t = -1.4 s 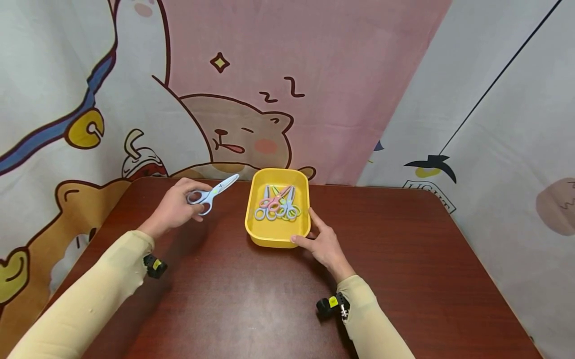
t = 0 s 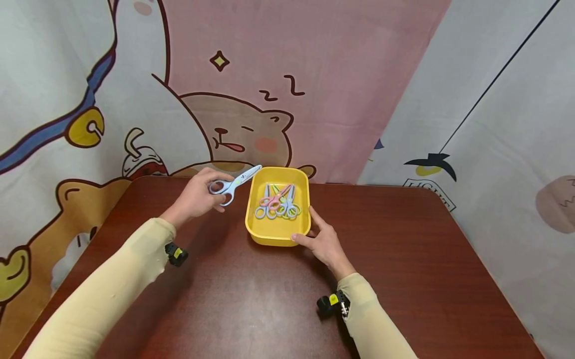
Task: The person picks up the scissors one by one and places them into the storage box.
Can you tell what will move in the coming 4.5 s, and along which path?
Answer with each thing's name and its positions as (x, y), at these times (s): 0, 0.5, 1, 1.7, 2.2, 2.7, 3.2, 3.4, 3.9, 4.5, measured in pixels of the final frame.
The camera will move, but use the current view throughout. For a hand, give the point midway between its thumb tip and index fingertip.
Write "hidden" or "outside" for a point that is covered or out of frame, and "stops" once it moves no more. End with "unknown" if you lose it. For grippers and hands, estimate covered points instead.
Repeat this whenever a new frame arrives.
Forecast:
light blue scissors: (234, 184) (242, 181) (251, 176) (260, 174) (265, 173) (268, 176) (272, 178) (273, 181) (276, 183) (279, 190)
left hand: (236, 190) (244, 187) (253, 182) (261, 180) (267, 179) (271, 180) (273, 183) (275, 185) (277, 188) (281, 192)

